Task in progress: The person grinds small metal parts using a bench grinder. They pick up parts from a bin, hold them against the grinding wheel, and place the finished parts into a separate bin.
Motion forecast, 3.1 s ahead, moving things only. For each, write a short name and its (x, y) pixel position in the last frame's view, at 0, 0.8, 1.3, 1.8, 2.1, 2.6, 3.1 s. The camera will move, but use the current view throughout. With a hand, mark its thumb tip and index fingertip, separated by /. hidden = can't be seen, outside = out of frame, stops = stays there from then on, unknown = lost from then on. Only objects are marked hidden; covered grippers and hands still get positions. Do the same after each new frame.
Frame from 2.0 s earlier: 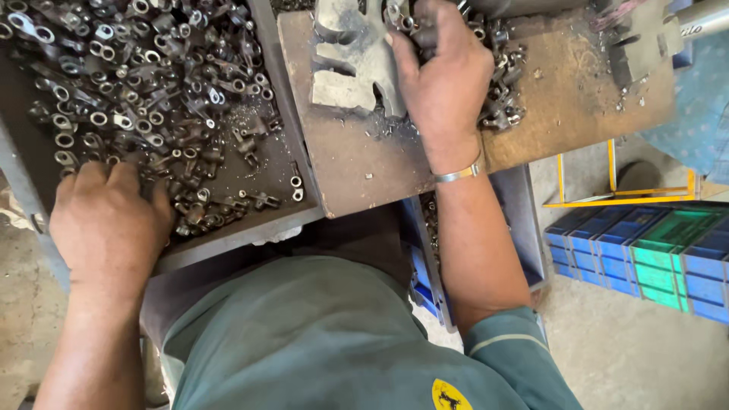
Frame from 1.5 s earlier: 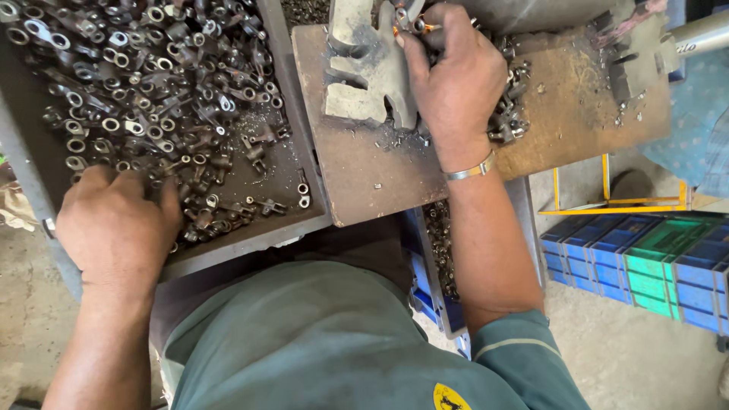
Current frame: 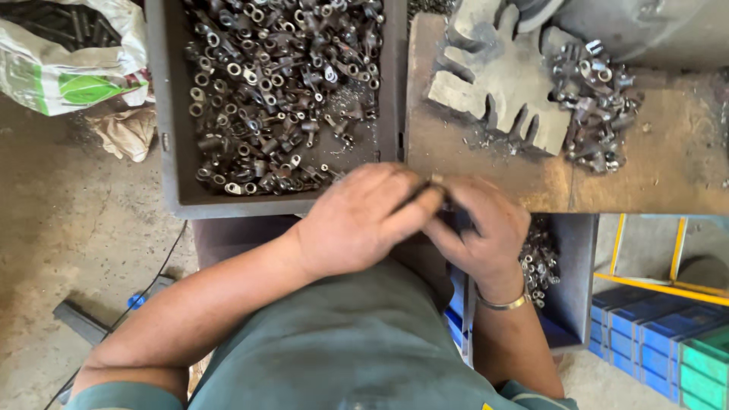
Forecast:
small metal rocker arm: (442, 203) (541, 56) (537, 57) hidden hidden hidden hidden
small metal rocker arm: hidden hidden hidden hidden hidden (517, 90) (541, 49)
left hand: (407, 216)/(432, 188) (257, 134)/(231, 123) (257, 132)/(232, 116) (230, 128)/(226, 120) (271, 142)/(277, 135) (383, 148)/(383, 120) (349, 163)/(343, 141)
right hand: (422, 209)/(446, 184) (517, 58)/(553, 56) (521, 61)/(553, 58) (495, 67)/(525, 58) (573, 98)/(613, 91) (489, 97)/(527, 86) (523, 54)/(559, 56)

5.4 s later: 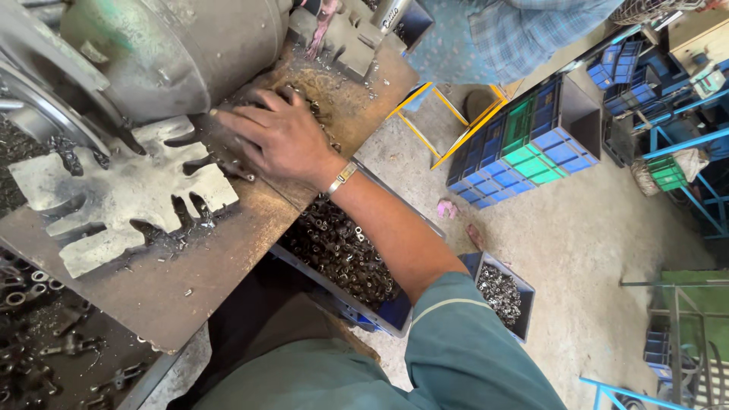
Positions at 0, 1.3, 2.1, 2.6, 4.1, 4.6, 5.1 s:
small metal rocker arm: hidden hidden hidden (188, 201) (154, 166) (141, 171) (152, 168)
right hand: (238, 139)/(214, 110) (137, 152)/(163, 130) (184, 181)/(186, 151) (152, 206)/(154, 179) (140, 180)/(149, 149) (132, 191)/(145, 150) (144, 182)/(145, 142)

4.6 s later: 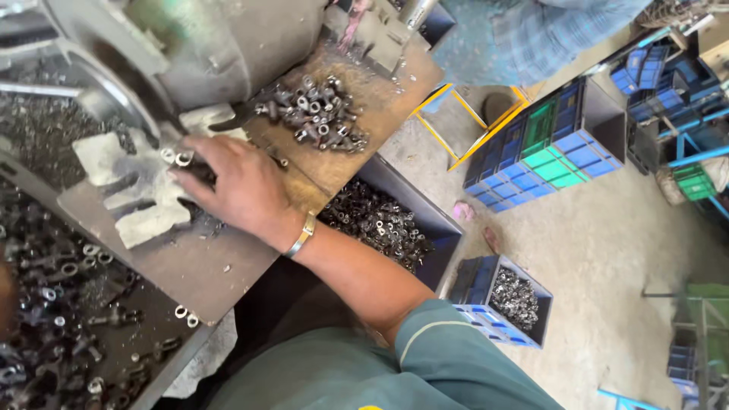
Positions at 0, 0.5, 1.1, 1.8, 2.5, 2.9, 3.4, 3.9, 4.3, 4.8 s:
small metal rocker arm: (185, 159) (193, 157) (180, 127) hidden hidden hidden hidden hidden hidden hidden
small metal rocker arm: hidden hidden outside (91, 255) (185, 138) (179, 127) hidden hidden hidden hidden
small metal rocker arm: hidden hidden hidden hidden hidden hidden hidden (125, 260) (192, 139) (181, 124)
right hand: (175, 178)/(189, 140) (186, 170)/(188, 132) (177, 140)/(197, 119) (216, 203)/(219, 174) (177, 152)/(184, 121) (173, 142)/(193, 114) (191, 173)/(203, 140) (159, 260)/(145, 233) (185, 155)/(200, 131) (179, 140)/(203, 112)

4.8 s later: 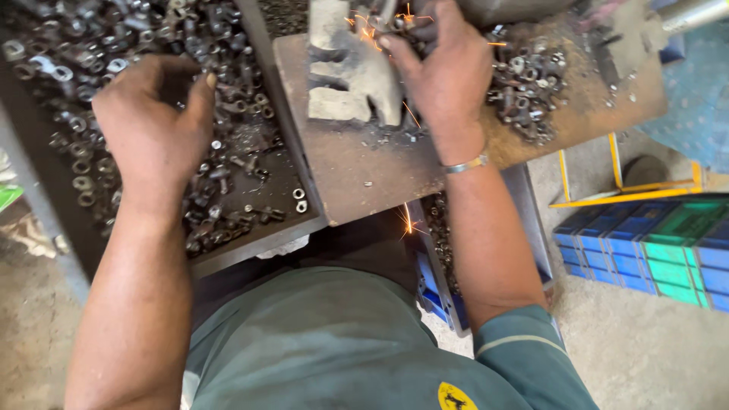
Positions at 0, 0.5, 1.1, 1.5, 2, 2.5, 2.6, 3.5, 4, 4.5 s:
small metal rocker arm: (399, 25) (385, 56) hidden hidden hidden hidden hidden hidden hidden hidden
small metal rocker arm: hidden hidden (261, 122) (369, 93) (394, 33) (376, 27) (371, 65) (482, 146) stops
small metal rocker arm: hidden hidden hidden hidden hidden hidden hidden (298, 148) (389, 32) (387, 22)
left hand: (206, 83)/(197, 75) (240, 100)/(250, 77) (262, 114)/(274, 108) (266, 105)/(258, 76) (263, 105)/(254, 95) (254, 104)/(237, 90) (260, 133)/(246, 121) (271, 119)/(270, 141) (261, 114)/(247, 105) (249, 104)/(228, 92)
right hand: (386, 40)/(427, 24) (387, 63)/(410, 57) (283, 167)/(303, 117) (353, 104)/(381, 73) (380, 43)/(412, 33) (361, 40)/(389, 23) (361, 69)/(388, 55) (298, 167)/(313, 133) (375, 43)/(405, 32) (373, 35)/(407, 24)

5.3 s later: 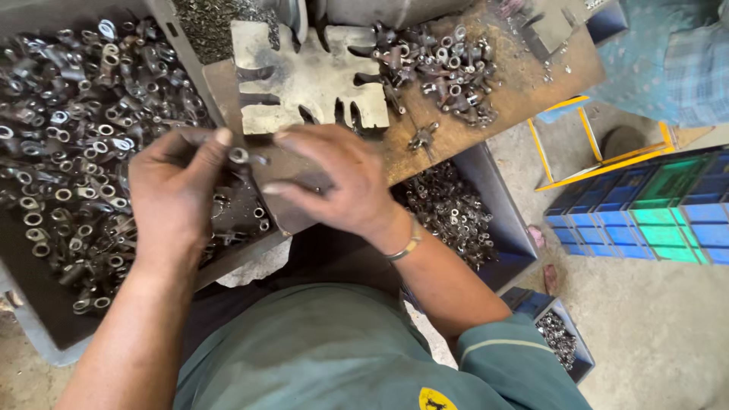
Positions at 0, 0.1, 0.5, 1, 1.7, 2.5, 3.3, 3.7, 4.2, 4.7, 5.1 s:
small metal rocker arm: (240, 157) (263, 165) (326, 58) (325, 42) (351, 76) hidden hidden hidden hidden hidden hidden
small metal rocker arm: hidden hidden hidden hidden hidden (333, 70) (326, 42) hidden hidden hidden hidden
small metal rocker arm: hidden hidden hidden hidden hidden hidden hidden (235, 172) (342, 79) (324, 42) (325, 30)
left hand: (227, 133)/(232, 142) (245, 133)/(251, 152) (200, 133)/(192, 129) (207, 147)/(192, 140) (216, 184)/(220, 179) (252, 207)/(232, 195) (231, 246)/(245, 234) (241, 182)/(239, 154) (202, 171)/(176, 152) (155, 178)/(117, 174) (145, 177)/(110, 170)
right hand: (275, 179)/(290, 136) (261, 191)/(272, 149) (313, 67)/(335, 47) (318, 56)/(348, 41) (346, 74)/(363, 66) (319, 81)/(335, 35) (314, 51)/(341, 31) (395, 87)/(414, 75) (324, 89)/(345, 63) (315, 54)/(344, 35) (306, 44)/(336, 21)

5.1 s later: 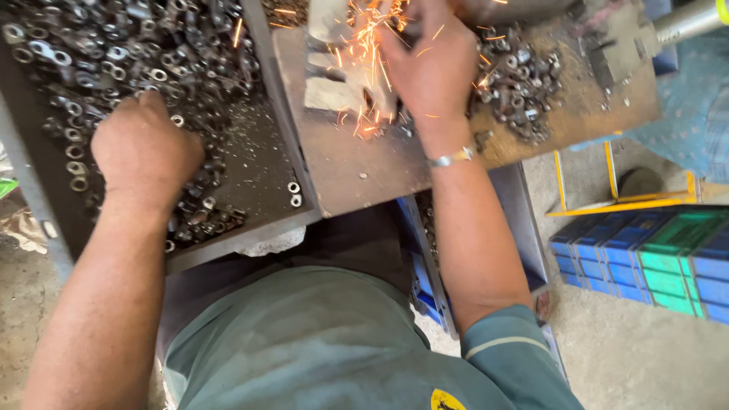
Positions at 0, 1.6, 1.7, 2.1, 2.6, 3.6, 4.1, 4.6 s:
small metal rocker arm: hidden (445, 55) (491, 55) hidden hidden hidden hidden hidden
small metal rocker arm: hidden hidden hidden (274, 148) (389, 45) (367, 44) hidden hidden
small metal rocker arm: hidden hidden hidden hidden hidden hidden (221, 124) (397, 57)
left hand: (186, 130)/(153, 117) (198, 133)/(169, 134) unknown
right hand: (376, 27)/(412, 9) (433, 66)/(460, 53) (454, 75)/(485, 55) (288, 179)/(297, 139) (376, 55)/(404, 44) (371, 56)/(392, 48) (264, 160)/(273, 116) (378, 68)/(404, 39)

